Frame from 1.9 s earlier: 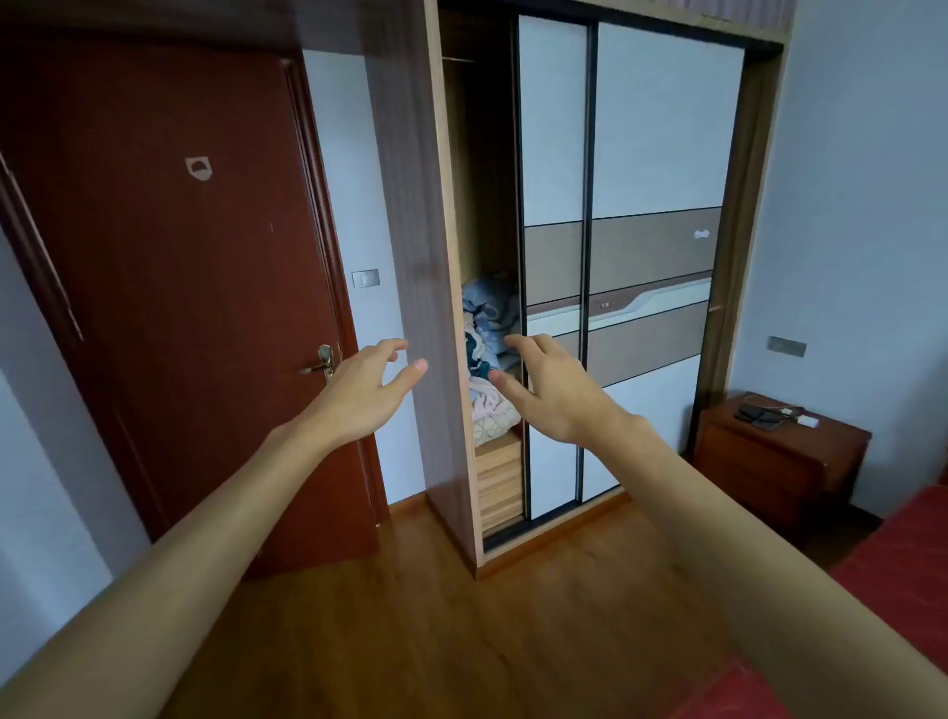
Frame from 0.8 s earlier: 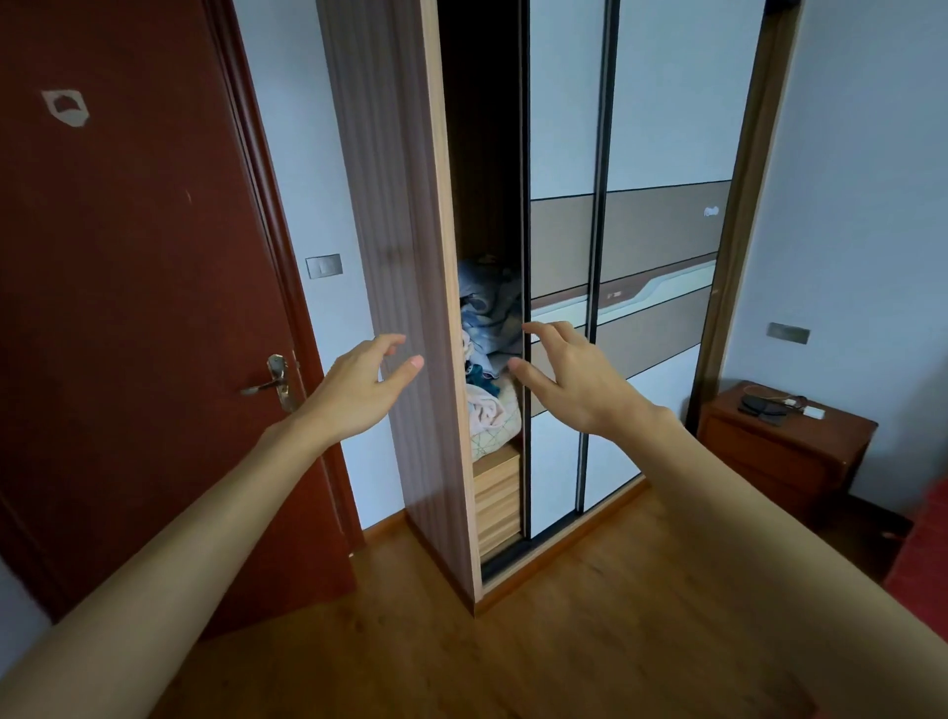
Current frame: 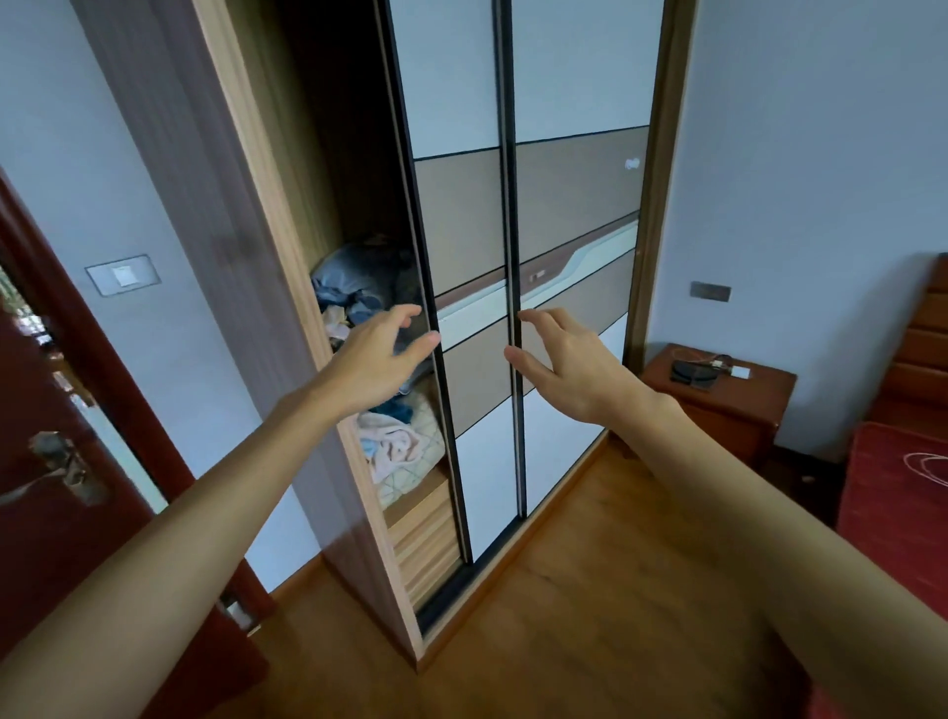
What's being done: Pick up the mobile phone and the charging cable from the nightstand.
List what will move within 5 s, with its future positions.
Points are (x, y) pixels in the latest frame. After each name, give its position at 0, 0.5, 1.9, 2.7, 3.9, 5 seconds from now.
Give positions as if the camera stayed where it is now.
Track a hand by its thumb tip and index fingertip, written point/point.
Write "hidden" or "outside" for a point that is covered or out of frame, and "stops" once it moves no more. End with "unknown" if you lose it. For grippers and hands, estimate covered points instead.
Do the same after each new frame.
left hand: (432, 334)/(419, 306) (464, 286)/(459, 268) (647, 238)/(644, 231) (671, 260)/(668, 258) (694, 349)/(691, 351) (718, 356)/(706, 363)
right hand: (508, 346)/(522, 309) (512, 281)/(527, 261) (678, 237)/(686, 232) (698, 252)/(703, 252) (703, 352)/(706, 354) (706, 365)/(709, 360)

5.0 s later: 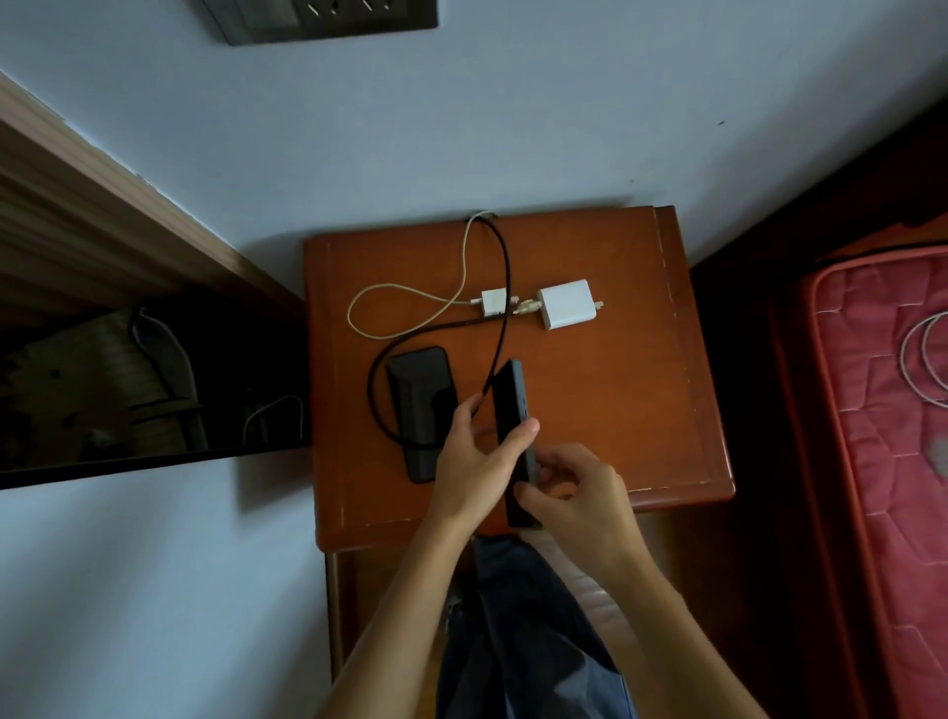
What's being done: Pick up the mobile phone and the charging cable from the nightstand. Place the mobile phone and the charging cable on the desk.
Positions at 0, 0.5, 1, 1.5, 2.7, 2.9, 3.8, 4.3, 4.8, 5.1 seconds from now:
smartphone in gray-blue case: (514, 439) (461, 398) (409, 381) (419, 382) outside hidden hidden hidden hidden hidden
left hand: (538, 417)/(487, 389) (463, 367)/(436, 355) (399, 346)/(396, 339) (410, 340)/(404, 334) unknown
right hand: (520, 485)/(521, 460) (529, 387)/(521, 381) (489, 311)/(474, 280) (516, 344)/(519, 331) unknown

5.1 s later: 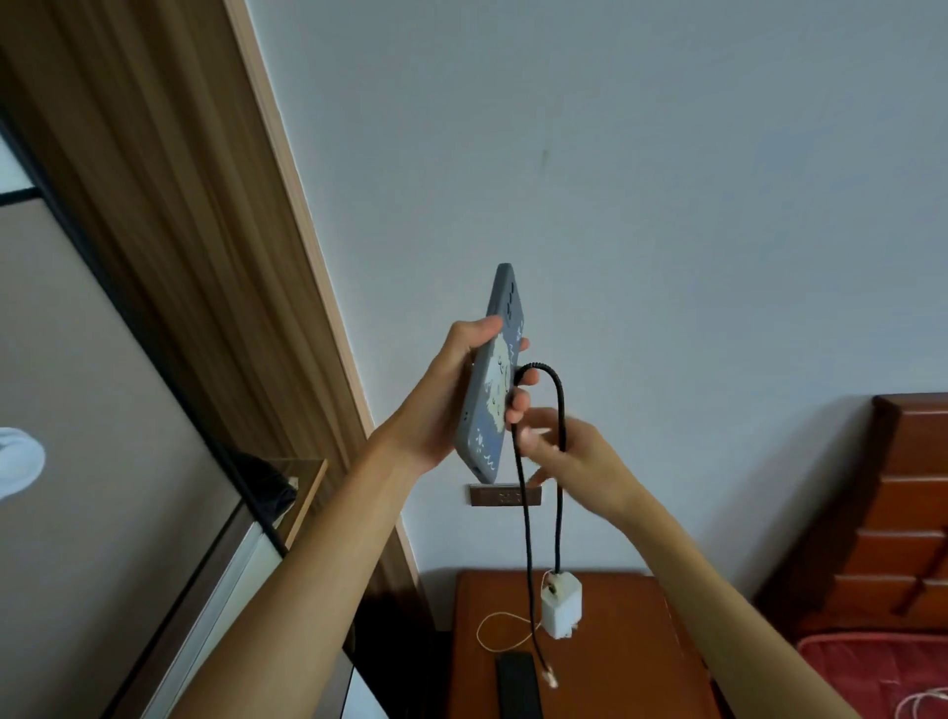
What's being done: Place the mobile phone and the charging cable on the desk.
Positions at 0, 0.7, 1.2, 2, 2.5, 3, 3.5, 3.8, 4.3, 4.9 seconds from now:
smartphone in gray-blue case: (492, 374) (437, 314) (346, 371) (451, 624) hidden hidden hidden hidden hidden hidden
black charging cable with white charger: (558, 511) (566, 481) (573, 484) (676, 598) outside hidden hidden hidden hidden hidden
left hand: (500, 319)/(531, 349) (454, 249)/(466, 292) (337, 306)/(360, 307) (499, 537)/(435, 512) unknown
right hand: (515, 428)/(507, 427) (539, 459)/(557, 505) (542, 409)/(543, 449) (609, 430)/(594, 524) unknown

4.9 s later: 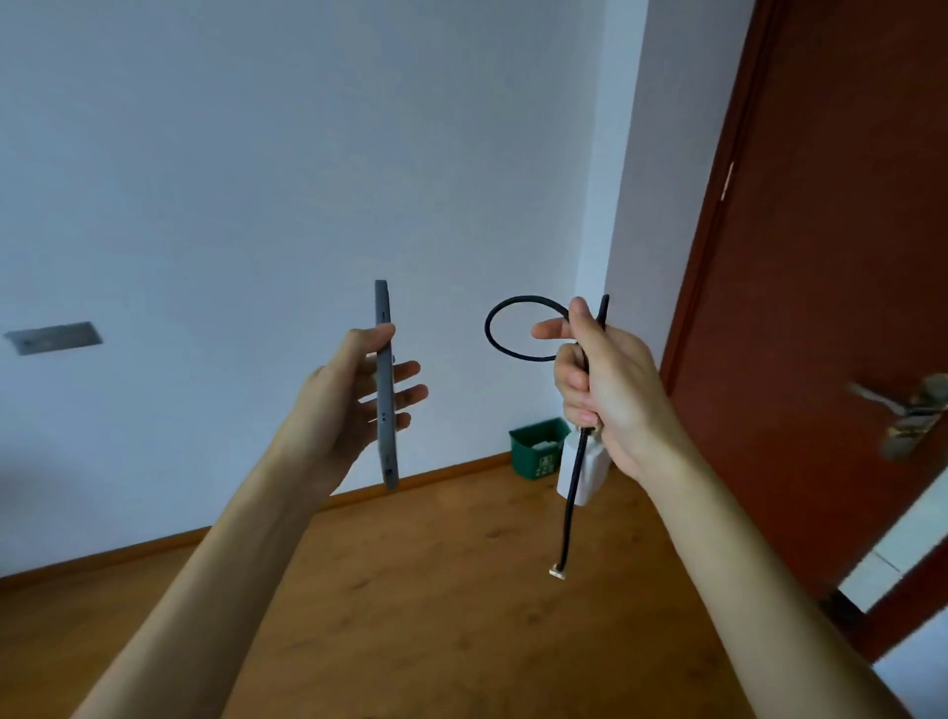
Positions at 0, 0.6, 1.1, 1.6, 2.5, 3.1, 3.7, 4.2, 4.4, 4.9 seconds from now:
smartphone in gray-blue case: (385, 385) (176, 287) (104, 254) outside outside outside outside outside outside outside
black charging cable with white charger: (584, 437) (339, 307) (239, 261) (109, 266) outside outside outside outside outside outside
left hand: (390, 328)/(402, 345) (179, 257)/(199, 273) (95, 232)/(111, 249) outside outside outside outside outside outside outside
right hand: (573, 299)/(531, 337) (321, 222)/(301, 251) (203, 198)/(191, 228) (57, 209)/(46, 238) outside outside outside outside outside outside

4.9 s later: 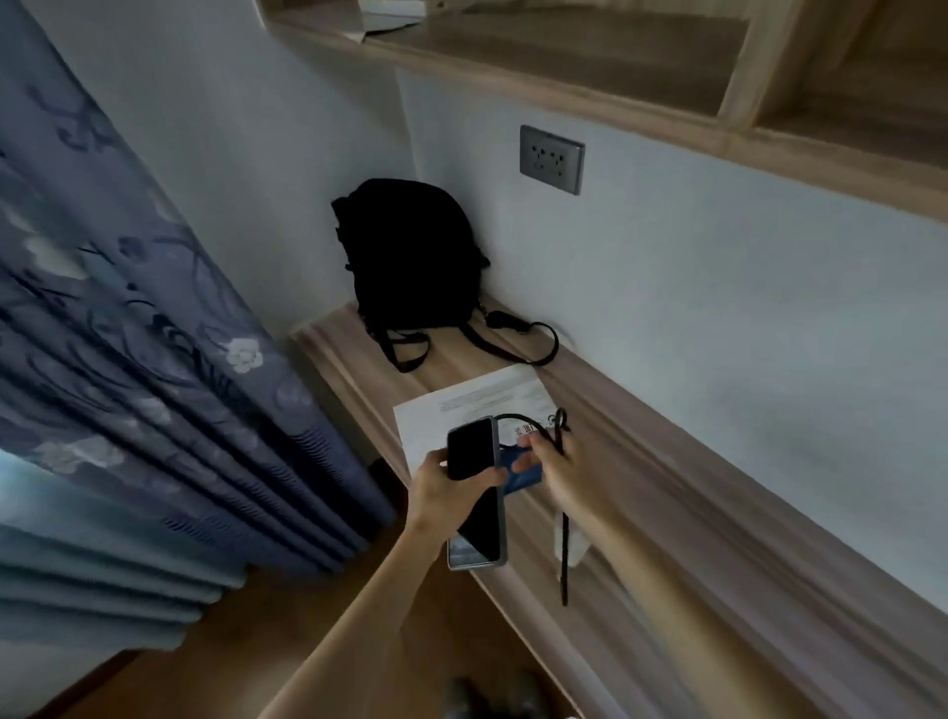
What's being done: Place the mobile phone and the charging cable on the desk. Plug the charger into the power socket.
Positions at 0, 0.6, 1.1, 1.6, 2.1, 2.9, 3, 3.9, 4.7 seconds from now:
smartphone in gray-blue case: (476, 494) (468, 494) (460, 502) (460, 490) (465, 473) stops
black charging cable with white charger: (567, 508) (524, 501) (528, 496) (541, 487) (544, 452) (525, 377) (526, 372) (500, 268) (510, 201)
left hand: (503, 469)/(458, 452) (491, 459)/(445, 455) (481, 472)/(435, 460) (487, 464)/(454, 445) (529, 460)/(541, 452) (490, 367)/(469, 319) (489, 356)/(473, 301) (478, 253)/(487, 241) (505, 178)/(508, 169)
right hand: (531, 435)/(517, 447) (501, 462)/(484, 458) (520, 444)/(512, 439) (543, 442)/(537, 443) (561, 419)/(550, 419) unknown

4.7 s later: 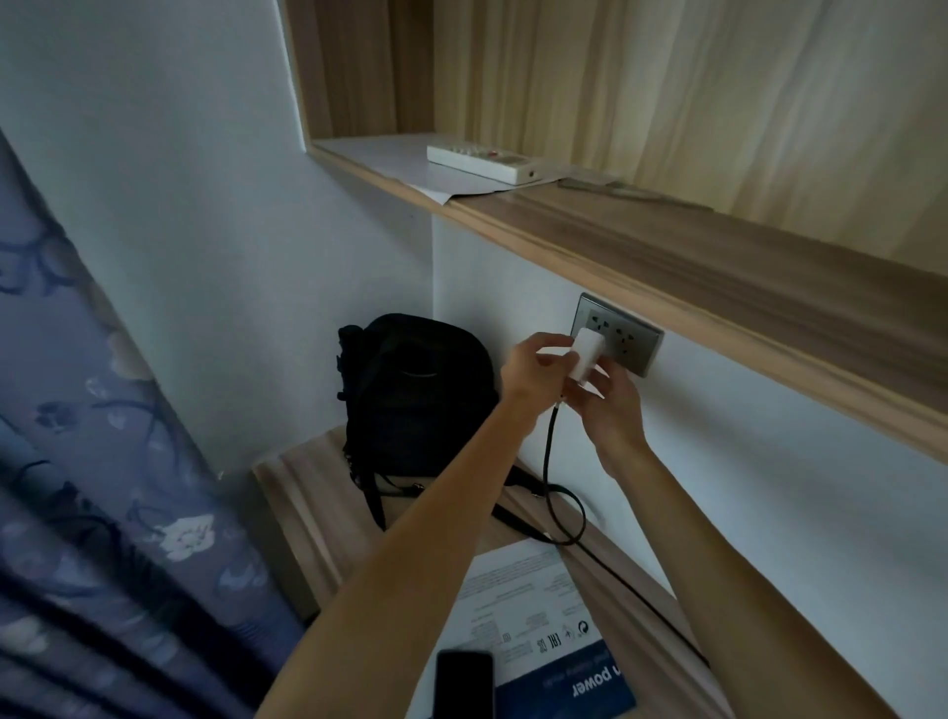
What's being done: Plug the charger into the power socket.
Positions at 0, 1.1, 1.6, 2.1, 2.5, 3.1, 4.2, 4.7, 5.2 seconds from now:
black charging cable with white charger: (570, 379) (577, 335) (573, 334) (571, 333) (569, 361) (576, 361) (580, 323) (568, 310) (578, 326)
left hand: (570, 356)/(572, 345) (575, 299)/(566, 309) (589, 306)/(570, 296) (587, 313)/(567, 302) (573, 357)/(563, 346) (581, 355)/(567, 346) (579, 307)/(576, 303) unknown
right hand: (563, 383)/(586, 354) (560, 348)/(595, 337) (560, 344)/(578, 344) (555, 346)/(581, 340) (567, 375)/(596, 356) (577, 382)/(595, 365) (575, 332)/(583, 341) (581, 311)/(573, 334) (576, 335)/(576, 336)

